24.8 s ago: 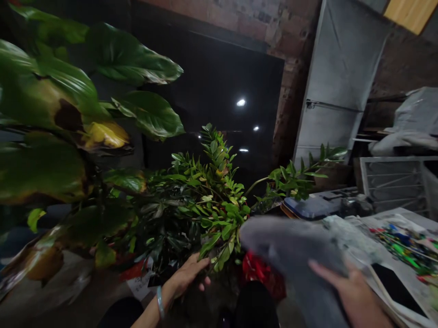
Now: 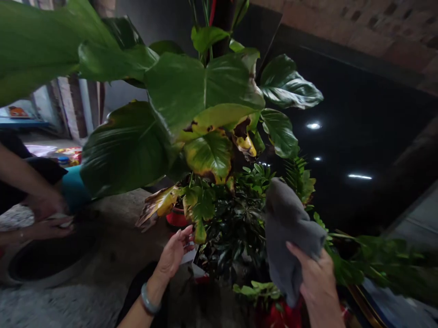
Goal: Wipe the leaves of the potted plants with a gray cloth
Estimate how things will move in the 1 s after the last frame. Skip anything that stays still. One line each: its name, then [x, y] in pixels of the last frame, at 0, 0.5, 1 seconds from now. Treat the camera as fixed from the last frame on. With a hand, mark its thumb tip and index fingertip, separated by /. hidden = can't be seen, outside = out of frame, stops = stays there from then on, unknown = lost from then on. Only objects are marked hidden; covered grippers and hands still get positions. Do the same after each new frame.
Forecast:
gray cloth: [290, 237] [268, 290] [237, 291]
left hand: [181, 228]/[192, 226] [213, 247]/[218, 243] [216, 252]/[220, 252]
right hand: [286, 239]/[294, 235] [280, 307]/[282, 282] [249, 307]/[248, 276]

